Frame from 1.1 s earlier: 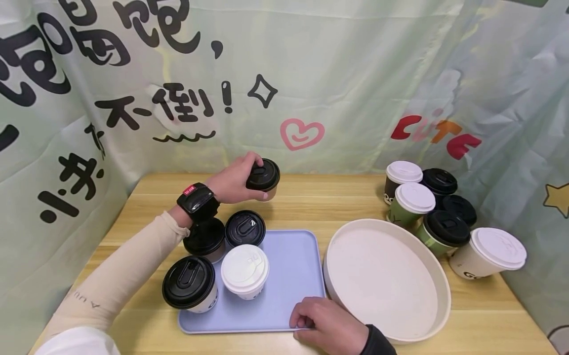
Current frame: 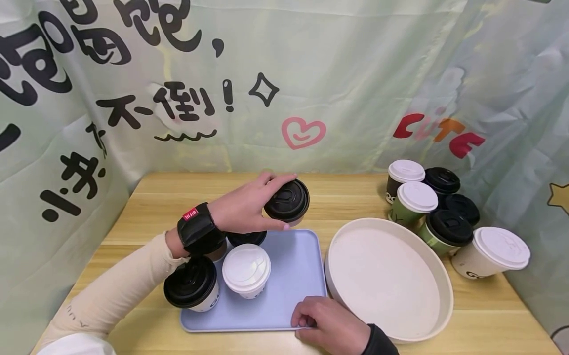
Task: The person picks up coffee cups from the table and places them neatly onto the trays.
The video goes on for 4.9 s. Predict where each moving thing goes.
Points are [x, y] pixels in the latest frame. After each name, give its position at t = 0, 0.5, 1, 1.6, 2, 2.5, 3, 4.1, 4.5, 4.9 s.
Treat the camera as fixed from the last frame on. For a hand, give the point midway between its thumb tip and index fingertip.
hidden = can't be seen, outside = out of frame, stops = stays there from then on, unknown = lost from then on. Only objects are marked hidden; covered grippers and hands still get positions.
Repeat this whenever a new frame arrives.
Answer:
small brown cup with black lid: [287, 202] [289, 219] [290, 228] [286, 231] [287, 232] [291, 232] [289, 229] [290, 227] [290, 227] [291, 232]
left hand: [297, 202] [298, 221] [298, 230] [294, 233] [293, 234] [298, 233] [296, 230] [297, 227] [297, 228] [297, 234]

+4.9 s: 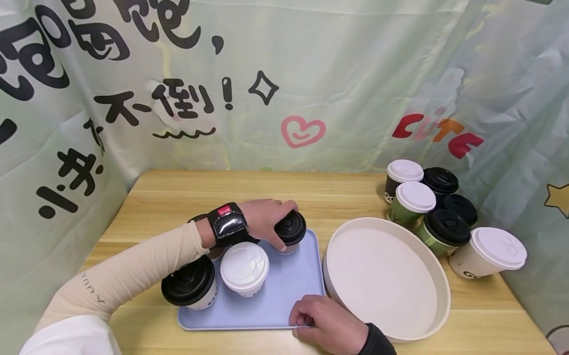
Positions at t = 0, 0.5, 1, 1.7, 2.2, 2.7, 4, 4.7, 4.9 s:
left hand: [296, 233] [295, 233] [295, 234] [295, 234] [295, 232] [309, 220] [402, 199] [433, 206] [429, 210]

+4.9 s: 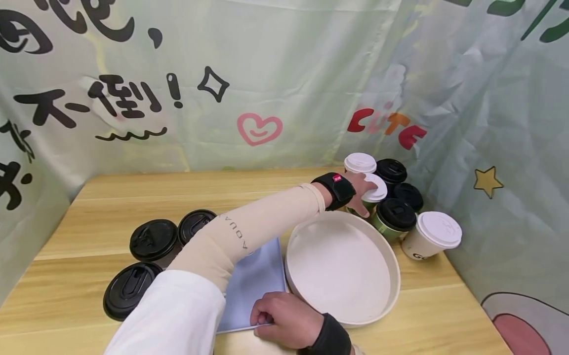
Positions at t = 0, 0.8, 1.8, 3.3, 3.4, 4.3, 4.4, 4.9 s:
green cup with white lid: [373, 194] [368, 197] [371, 184] [265, 253] [262, 254] [256, 260] stops
left hand: [380, 201] [377, 195] [379, 181] [272, 253] [270, 252] [263, 261] stops

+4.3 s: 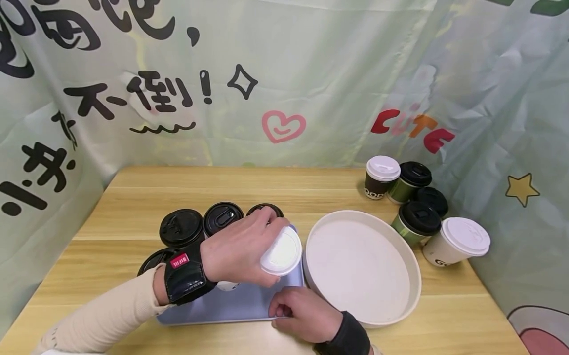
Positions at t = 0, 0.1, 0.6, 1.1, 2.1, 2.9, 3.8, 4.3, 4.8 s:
left hand: [287, 254] [287, 254] [286, 254] [284, 257] [284, 259] [281, 265] [299, 272] [324, 341] [336, 305]
right hand: [279, 323] [279, 323] [280, 322] [279, 322] [276, 327] [276, 327] [279, 326] [305, 326] [427, 244]

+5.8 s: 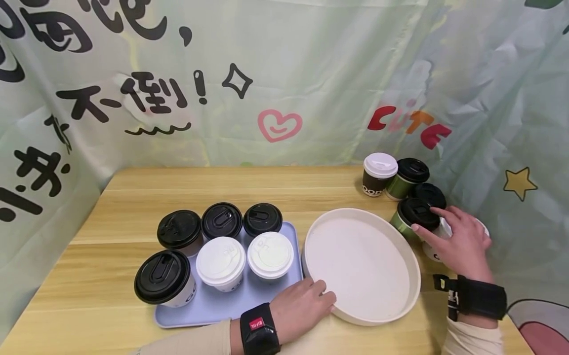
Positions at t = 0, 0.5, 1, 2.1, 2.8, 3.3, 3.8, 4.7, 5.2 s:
green cup with black lid: [413, 220] [413, 220] [421, 216] [382, 211] [343, 213] [343, 218] [345, 225] [341, 226] [340, 223]
right hand: [431, 217] [425, 216] [431, 216] [396, 214] [353, 210] [351, 212] [351, 216] [349, 220] [348, 220]

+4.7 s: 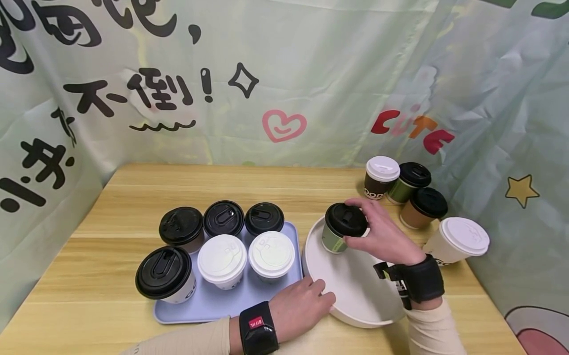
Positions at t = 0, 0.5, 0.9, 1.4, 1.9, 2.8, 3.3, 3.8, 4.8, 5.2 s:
large white cup with white lid: [456, 242] [456, 242] [456, 242] [456, 242] [456, 242] [456, 242] [456, 242] [456, 242] [451, 236] [435, 219]
right hand: [351, 221] [350, 221] [344, 225] [343, 226] [343, 224] [389, 198] [457, 202] [452, 208] [466, 217] [454, 198]

